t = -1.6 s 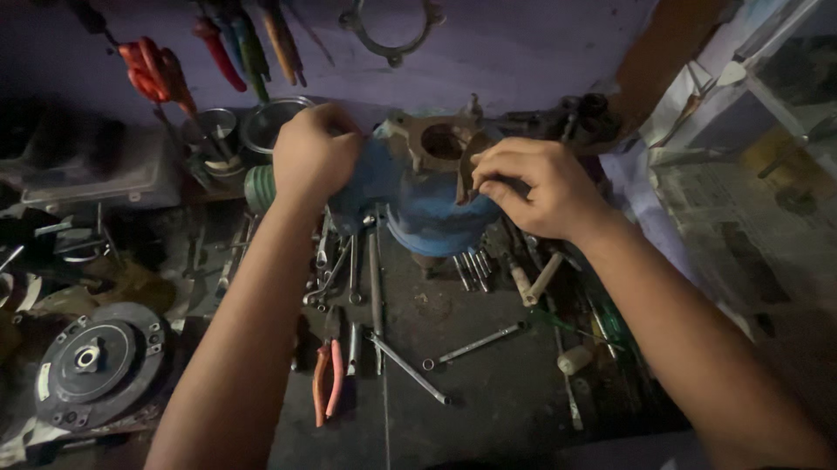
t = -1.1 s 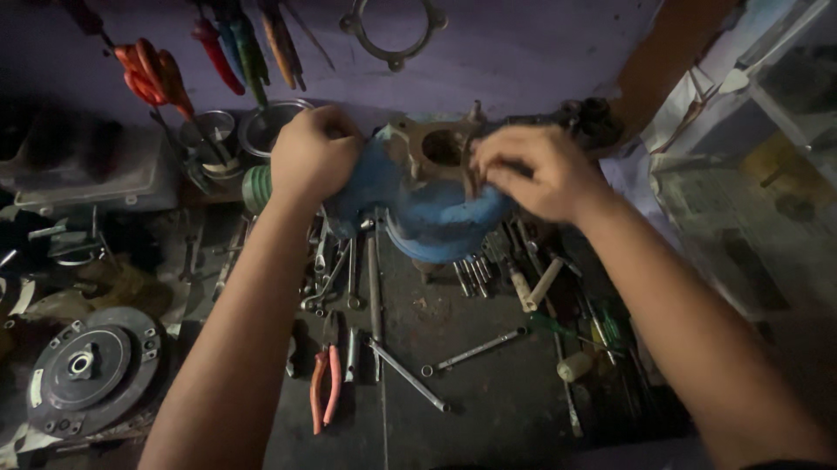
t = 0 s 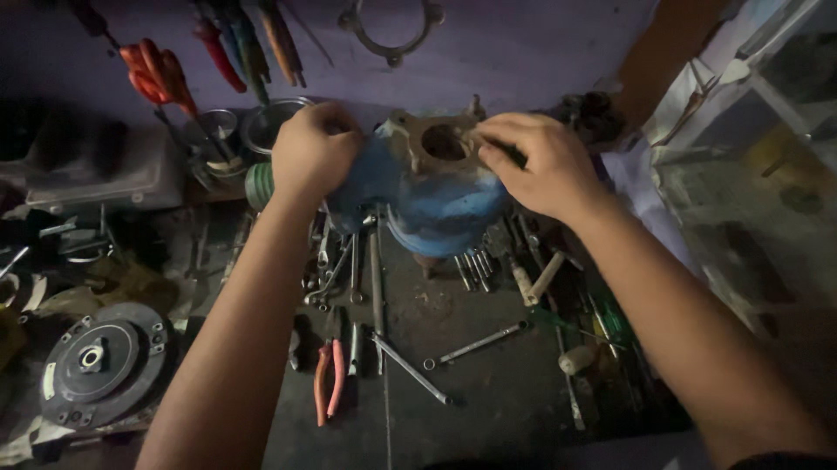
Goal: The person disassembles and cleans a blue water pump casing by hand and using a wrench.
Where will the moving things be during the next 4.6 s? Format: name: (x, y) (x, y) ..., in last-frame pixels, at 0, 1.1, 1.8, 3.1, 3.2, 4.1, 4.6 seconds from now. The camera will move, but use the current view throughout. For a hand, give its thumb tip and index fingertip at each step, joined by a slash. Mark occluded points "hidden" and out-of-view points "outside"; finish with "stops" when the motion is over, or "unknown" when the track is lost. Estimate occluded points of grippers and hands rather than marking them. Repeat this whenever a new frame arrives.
brown piece of sandpaper: (473, 141) (453, 117) (479, 132) (479, 137) (479, 138) (507, 155) (502, 148)
left hand: (356, 136)/(354, 128) (350, 135)/(338, 113) (355, 131)/(329, 112) (347, 129)/(323, 100) (347, 138)/(320, 106) (347, 122)/(325, 98) (351, 136)/(329, 107)
right hand: (480, 158)/(482, 132) (436, 156)/(448, 115) (470, 200)/(469, 134) (465, 186)/(450, 120) (492, 207)/(470, 139) (502, 212)/(499, 136) (451, 159)/(441, 105)

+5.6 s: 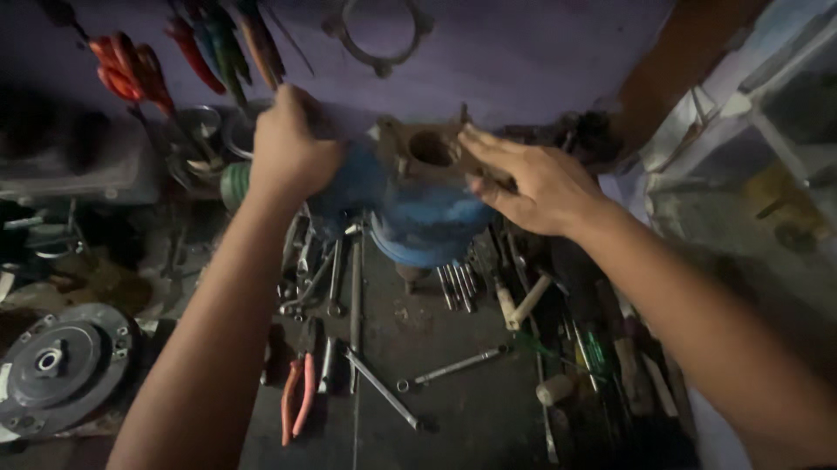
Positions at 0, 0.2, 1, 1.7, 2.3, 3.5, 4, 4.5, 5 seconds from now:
blue water pump casing: (395, 191) (398, 197) (406, 193) (408, 202) (409, 193) (401, 193) (389, 206) (387, 205) (381, 199)
brown piece of sandpaper: (473, 146) hidden hidden (439, 138) (426, 132) (399, 117) (379, 128) (385, 135) (384, 127)
left hand: (337, 135)/(306, 107) (336, 134)/(312, 109) (345, 138)/(319, 108) (347, 143)/(328, 115) (357, 136)/(334, 106) (347, 133)/(328, 107) (332, 147)/(305, 119) (325, 147)/(297, 116) (316, 141)/(290, 115)
right hand: (473, 196)/(464, 135) (438, 160)/(436, 115) (437, 169)/(437, 115) (439, 168)/(440, 139) (433, 147)/(423, 133) (406, 139)/(397, 113) (394, 162)/(376, 131) (390, 165)/(377, 142) (387, 157)/(376, 130)

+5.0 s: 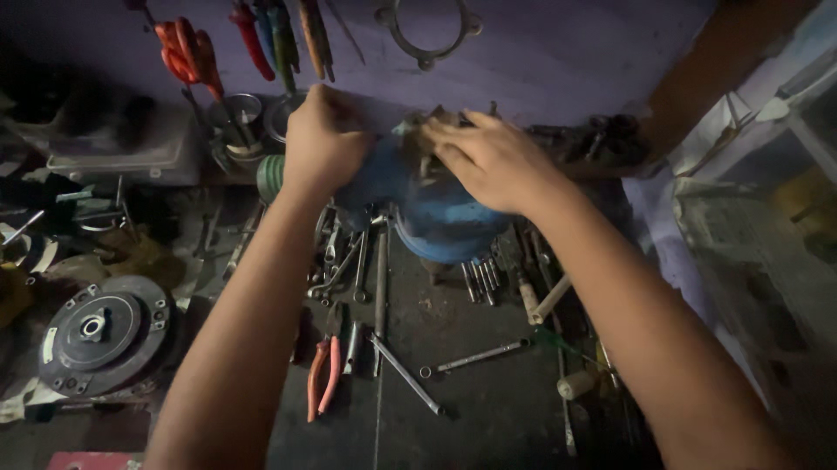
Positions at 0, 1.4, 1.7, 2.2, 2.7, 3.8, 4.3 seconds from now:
blue water pump casing: (421, 193) (435, 190) (438, 193) stops
brown piece of sandpaper: (432, 123) (454, 134) (515, 102) (452, 139) (463, 148) (442, 139) (458, 141)
left hand: (364, 134)/(342, 108) (390, 135)/(369, 103) (395, 135)/(373, 106) (404, 135)/(386, 106) (405, 134)/(382, 107) (396, 142)/(381, 109) (392, 139)/(381, 110)
right hand: (433, 151)/(422, 126) (460, 121)/(462, 110) (526, 93)/(527, 93) (467, 137)/(463, 126) (478, 137)/(475, 128) (475, 140)/(455, 125) (474, 138)/(466, 133)

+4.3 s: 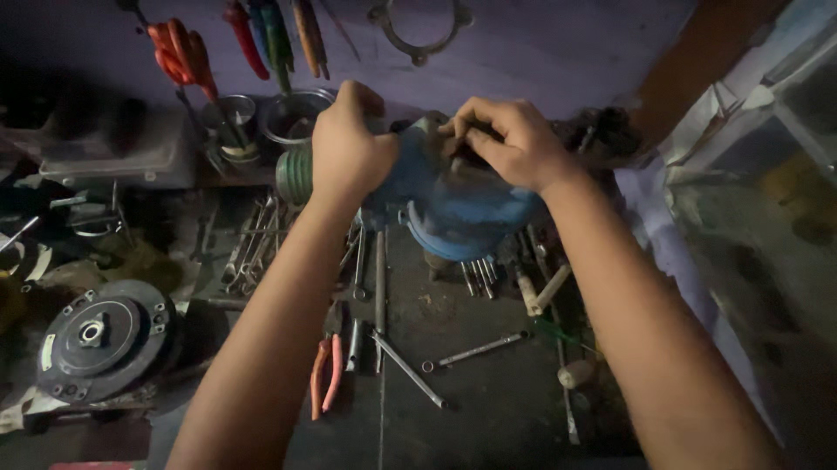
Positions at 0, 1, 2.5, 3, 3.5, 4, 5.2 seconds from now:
brown piece of sandpaper: (449, 134) (458, 130) (458, 124) (454, 120) (440, 128) (439, 126) (445, 114)

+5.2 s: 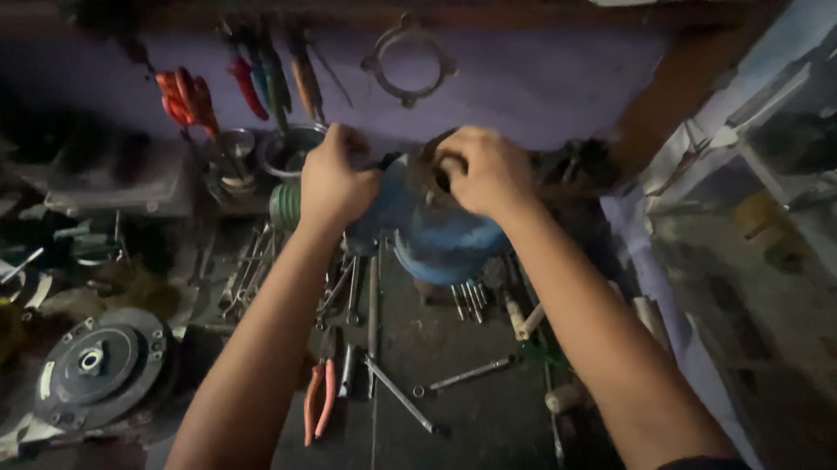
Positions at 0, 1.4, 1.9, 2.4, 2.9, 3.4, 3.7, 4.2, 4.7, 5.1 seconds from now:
brown piece of sandpaper: (432, 151) (450, 193) (482, 182) (471, 195) (477, 179) (482, 162) (482, 174) (474, 175) (455, 164) (445, 159)
right hand: (440, 170)/(431, 161) (461, 197)/(454, 188) (485, 190)/(479, 185) (488, 203)/(480, 197) (485, 185)/(485, 175) (477, 158)/(479, 151) (487, 177)/(488, 167) (477, 173)/(473, 164) (459, 168)/(450, 164) (448, 171)/(443, 149)

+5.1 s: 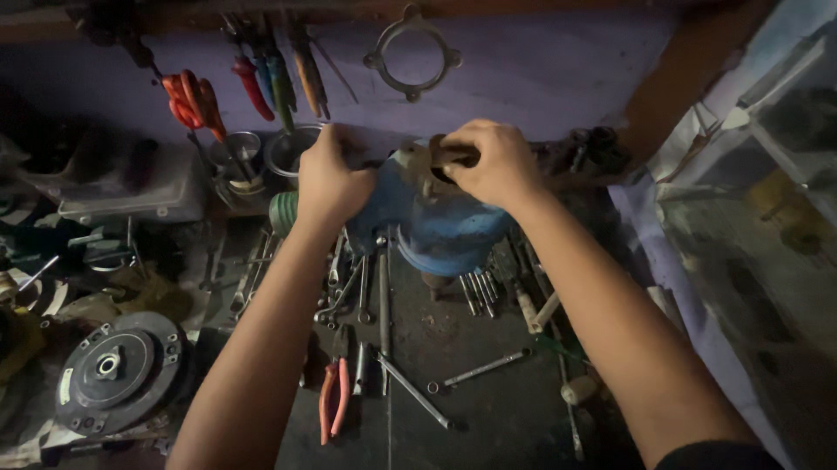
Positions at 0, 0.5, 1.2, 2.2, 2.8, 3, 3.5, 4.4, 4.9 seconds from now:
blue water pump casing: (422, 209) (424, 209) (423, 211) (428, 217) (433, 223) (426, 216) (416, 225) (442, 258) (452, 258)
brown piece of sandpaper: (447, 150) (480, 148) (463, 191) (496, 170) (509, 213) (504, 190) (503, 196) hidden hidden
left hand: (368, 165)/(352, 143) (371, 167)/(352, 145) (372, 165)/(356, 144) (381, 168)/(362, 149) (389, 176)/(361, 156) (380, 170)/(363, 154) (287, 226)/(299, 205) (361, 181)/(342, 161) (429, 210)/(413, 198)
right hand: (450, 163)/(445, 141) (493, 149)/(479, 139) (458, 208)/(459, 191) (532, 155)/(505, 145) (511, 217)/(508, 214) (517, 189)/(507, 187) (517, 207)/(512, 198) (537, 281)/(517, 270) (561, 273)/(562, 248)

